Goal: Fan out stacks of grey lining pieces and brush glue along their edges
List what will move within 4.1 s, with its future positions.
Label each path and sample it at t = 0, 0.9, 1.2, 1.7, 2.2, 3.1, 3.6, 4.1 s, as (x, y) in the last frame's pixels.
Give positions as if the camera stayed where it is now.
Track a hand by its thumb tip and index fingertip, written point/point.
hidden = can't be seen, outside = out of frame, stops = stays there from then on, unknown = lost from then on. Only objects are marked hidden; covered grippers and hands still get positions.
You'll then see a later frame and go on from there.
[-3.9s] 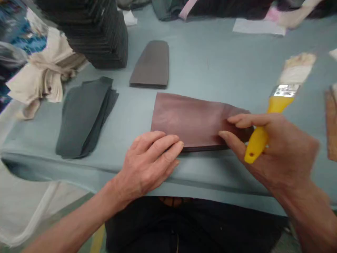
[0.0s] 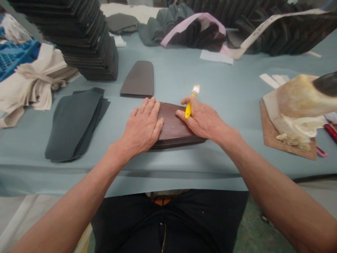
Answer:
yellow-handled glue brush: (192, 101) (194, 100) (194, 101) (194, 102) (204, 101) (189, 102) stops
left hand: (160, 120)/(158, 103) (184, 130)/(176, 103) (189, 133)/(180, 105) (178, 110)/(173, 104) (174, 103)/(169, 104) (173, 104)/(170, 105) (167, 98)/(159, 107) (176, 110)/(173, 107)
right hand: (177, 111)/(182, 104) (183, 108)/(186, 101) (185, 109)/(187, 102) (186, 109)/(186, 103) (195, 105)/(195, 102) (184, 109)/(181, 104) (184, 107)/(182, 103) (184, 108)/(183, 101)

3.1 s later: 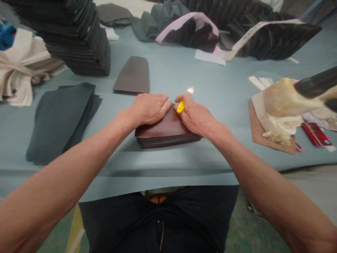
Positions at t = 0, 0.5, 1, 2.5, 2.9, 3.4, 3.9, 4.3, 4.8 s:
yellow-handled glue brush: (185, 100) (185, 100) (186, 99) (192, 98) (196, 95) (209, 106) (230, 115) (225, 114) (234, 108)
brown leather piece with grey backing: (166, 123) (166, 120) (173, 123) (178, 119) (180, 119) (177, 118) (185, 116) (190, 116) (190, 116)
left hand: (169, 102)/(166, 104) (163, 97)/(155, 105) (172, 108)/(169, 105) (187, 132)/(177, 103) (180, 129)/(175, 107) (173, 127)/(177, 109) (169, 128)/(177, 112) (162, 128)/(174, 111) (171, 134)/(171, 112)
right hand: (180, 108)/(177, 102) (180, 105)/(178, 101) (180, 107)/(179, 100) (181, 109)/(181, 107) (181, 110)/(180, 108) (195, 120)/(192, 117) (218, 115)/(218, 117) (207, 120)/(212, 119) (214, 112)/(221, 110)

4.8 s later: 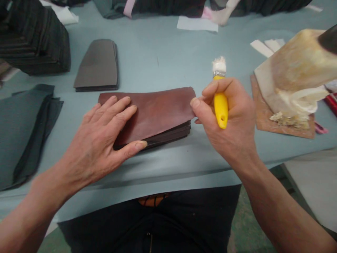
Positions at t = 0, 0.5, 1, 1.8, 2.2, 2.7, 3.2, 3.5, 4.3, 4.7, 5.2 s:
yellow-handled glue brush: (220, 91) (212, 90) (216, 66) (173, 80) (175, 104) (176, 103) (183, 95) (162, 56) (84, 40) (85, 41) (99, 43)
brown leather piece with grey backing: (148, 115) (147, 115) (144, 110) (61, 22) (92, 66) (94, 69) stops
left hand: (141, 140)/(140, 109) (138, 137)/(135, 110) (144, 142)/(129, 110) (61, 54)/(73, 57) (84, 66)/(86, 68) (78, 75)/(69, 66) (127, 146)/(130, 138) (134, 146)/(135, 130) (143, 151)/(139, 131) (140, 150)/(140, 132) (141, 149)/(141, 131)
right hand: (193, 102)/(202, 98) (178, 107)/(191, 96) (173, 93)/(188, 74) (134, 115)/(153, 110) (141, 125)/(158, 127) (148, 126)/(157, 124) (184, 102)/(177, 90) outside/(158, 57) (41, 15)/(92, 55) (39, 22)/(99, 60) (77, 40)/(96, 61)

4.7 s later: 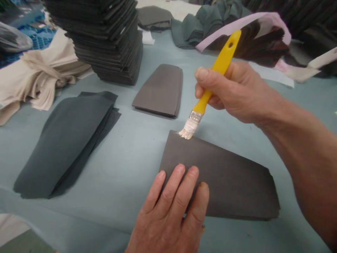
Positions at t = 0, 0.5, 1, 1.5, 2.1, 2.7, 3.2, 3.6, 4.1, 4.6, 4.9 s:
yellow-handled glue brush: (210, 87) (213, 88) (218, 88) (238, 94) (270, 103) (315, 109) outside (331, 118) outside hidden hidden
left hand: (196, 212)/(203, 187) (197, 209)/(203, 185) (196, 212)/(203, 186) (199, 212)/(202, 186) (200, 210)/(202, 183) (195, 207)/(200, 182) (196, 207)/(214, 182) (193, 210)/(209, 182) (196, 217)/(206, 185) (189, 190)/(193, 175) (184, 186)/(190, 169)
right hand: (187, 66)/(197, 100) (186, 76)/(197, 102) (189, 75)/(201, 103) (212, 83)/(223, 109) (244, 89)/(254, 117) (291, 88)/(277, 120) (318, 91)/(319, 129) (292, 100)/(297, 133) unknown

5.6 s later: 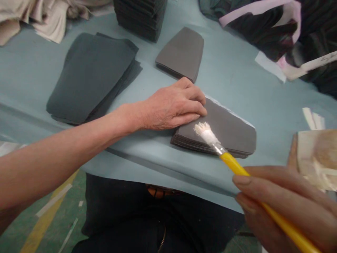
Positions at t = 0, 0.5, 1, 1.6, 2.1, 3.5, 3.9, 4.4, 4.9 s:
yellow-handled glue brush: (243, 176) (208, 184) (204, 185) (200, 187) (202, 187) (249, 202) (270, 209) (274, 204) (289, 203)
left hand: (202, 117)/(204, 117) (200, 115)/(204, 117) (200, 116)/(204, 118) (200, 116)/(205, 117) (199, 115)/(206, 113) (195, 113)/(208, 114) (193, 112)/(209, 113) (191, 112)/(211, 112) (189, 111)/(214, 111)
right hand: (249, 182)/(235, 179) (209, 188)/(190, 183) unknown

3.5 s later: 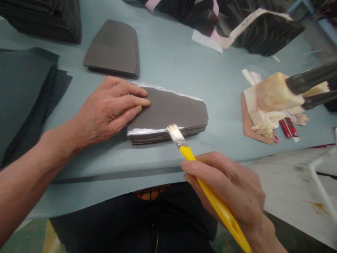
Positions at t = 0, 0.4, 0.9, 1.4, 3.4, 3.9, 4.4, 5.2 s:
yellow-handled glue brush: (199, 176) (216, 173) (220, 167) (234, 160) (206, 74) (193, 86) (250, 88) (184, 140)
right hand: (197, 166)/(189, 166) (209, 162)/(201, 162) (214, 157)/(209, 156) (223, 154)/(222, 151) (198, 83)/(192, 80) (184, 92)/(182, 90) (201, 125)/(219, 104) (161, 157)/(168, 152)

